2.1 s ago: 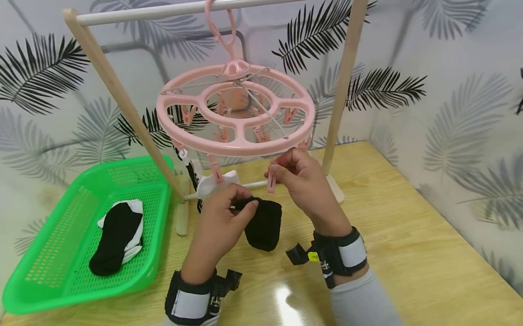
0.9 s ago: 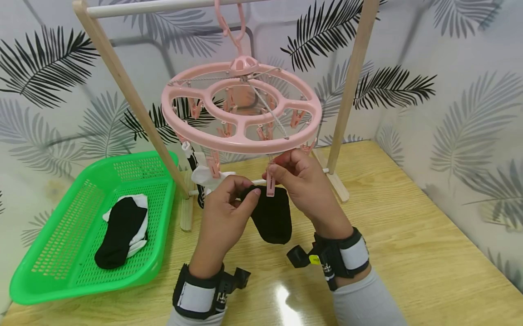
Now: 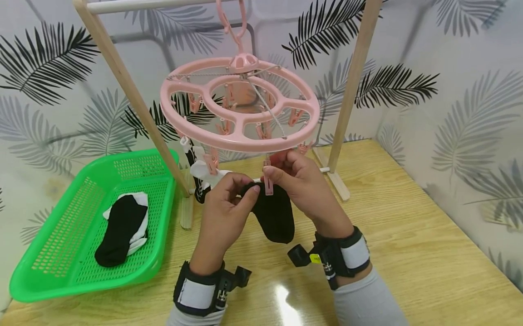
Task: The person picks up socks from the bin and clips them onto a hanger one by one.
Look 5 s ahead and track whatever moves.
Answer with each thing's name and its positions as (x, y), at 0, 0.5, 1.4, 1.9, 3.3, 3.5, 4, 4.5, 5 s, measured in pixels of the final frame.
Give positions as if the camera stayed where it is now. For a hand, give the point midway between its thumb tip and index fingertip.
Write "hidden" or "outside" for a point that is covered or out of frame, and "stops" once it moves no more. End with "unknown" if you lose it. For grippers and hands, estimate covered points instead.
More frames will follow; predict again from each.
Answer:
pink round clip hanger: (239, 102) (240, 102) (242, 102) (243, 99) (245, 103) stops
black sock: (274, 212) (272, 209) (271, 210) (268, 209) (231, 197) stops
left hand: (257, 185) (244, 170) (254, 151) (251, 153) (231, 158) (228, 158) (220, 157) (217, 156) (215, 154)
right hand: (267, 166) (265, 167) (261, 169) (259, 169) (299, 156) (306, 152) (290, 158) (278, 165) (278, 169)

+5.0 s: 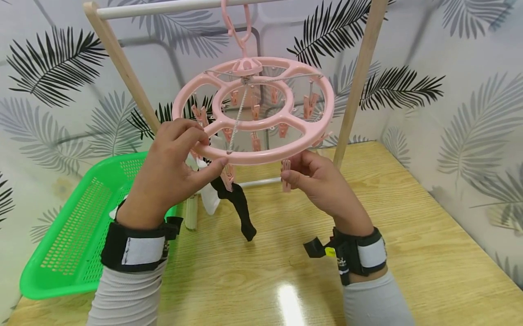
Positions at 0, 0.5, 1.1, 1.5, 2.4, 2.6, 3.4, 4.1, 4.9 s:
black sock: hidden hidden hidden hidden (129, 232) (130, 232) (137, 223) (149, 190) (221, 214)
left hand: (221, 156) (219, 157) (218, 151) (188, 144) (142, 196) (143, 198) (156, 187) (151, 161) (212, 183)

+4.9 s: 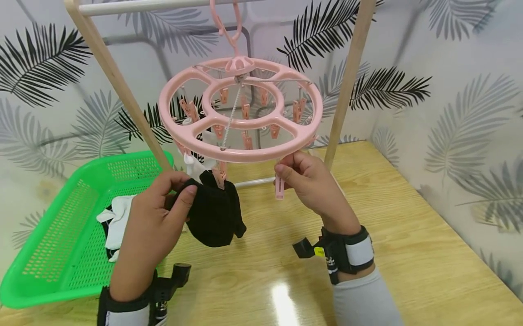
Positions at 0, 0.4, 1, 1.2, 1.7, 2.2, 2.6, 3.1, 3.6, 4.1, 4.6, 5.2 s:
black sock: (210, 216) (245, 217) (268, 227) (269, 225) (275, 220) (277, 224) (272, 225) (269, 226) (268, 218) (268, 213) stops
left hand: (201, 183) (237, 188) (263, 197) (266, 199) (266, 197) (264, 195) (261, 192) (260, 191) (258, 189) (255, 189) (240, 188) (251, 154)
right hand: (276, 169) (276, 169) (272, 170) (272, 171) (272, 170) (268, 172) (266, 173) (265, 173) (262, 177) stops

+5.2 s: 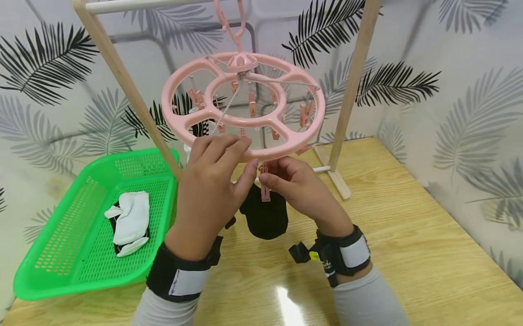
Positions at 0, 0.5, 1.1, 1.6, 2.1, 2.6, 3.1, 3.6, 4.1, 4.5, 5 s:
black sock: (266, 212) (261, 213) (249, 202) (227, 206) stops
left hand: (253, 152) (247, 157) (235, 161) (230, 166) (224, 167) (222, 167) (218, 165) (216, 163) (208, 159) (174, 150) (150, 165)
right hand: (261, 174) (258, 177) (258, 178) (278, 171) (309, 148) (287, 158) (285, 170) (280, 180) (270, 176) stops

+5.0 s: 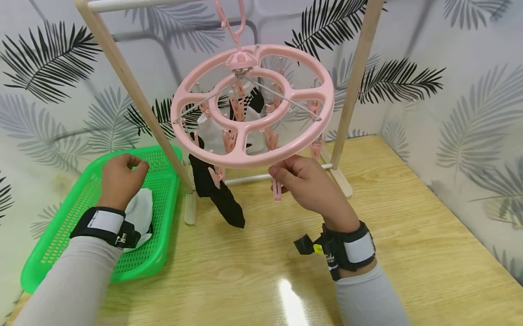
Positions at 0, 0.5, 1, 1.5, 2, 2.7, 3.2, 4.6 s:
white sock: (140, 212) (142, 214) (144, 212) (149, 214) (148, 210) (155, 181) (198, 206) (262, 220)
left hand: (154, 164) (148, 187) (147, 190) (152, 199) (159, 185) (156, 153) (195, 183) (259, 191)

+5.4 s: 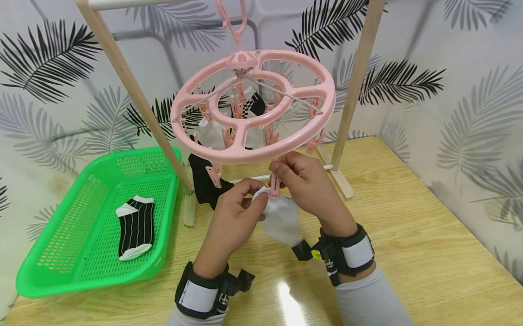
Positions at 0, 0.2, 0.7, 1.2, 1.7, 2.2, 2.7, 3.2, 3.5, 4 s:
white sock: (281, 217) (281, 218) (280, 216) (277, 214) (274, 214) (273, 215) (271, 216) (271, 213) (262, 212) (250, 210)
left hand: (269, 191) (268, 189) (265, 187) (262, 186) (248, 181) (249, 173) (255, 153) (250, 160) (243, 163) (231, 163)
right hand: (273, 169) (272, 170) (269, 170) (268, 171) (266, 172) (263, 174) (262, 175) (258, 175) (257, 174) (284, 168)

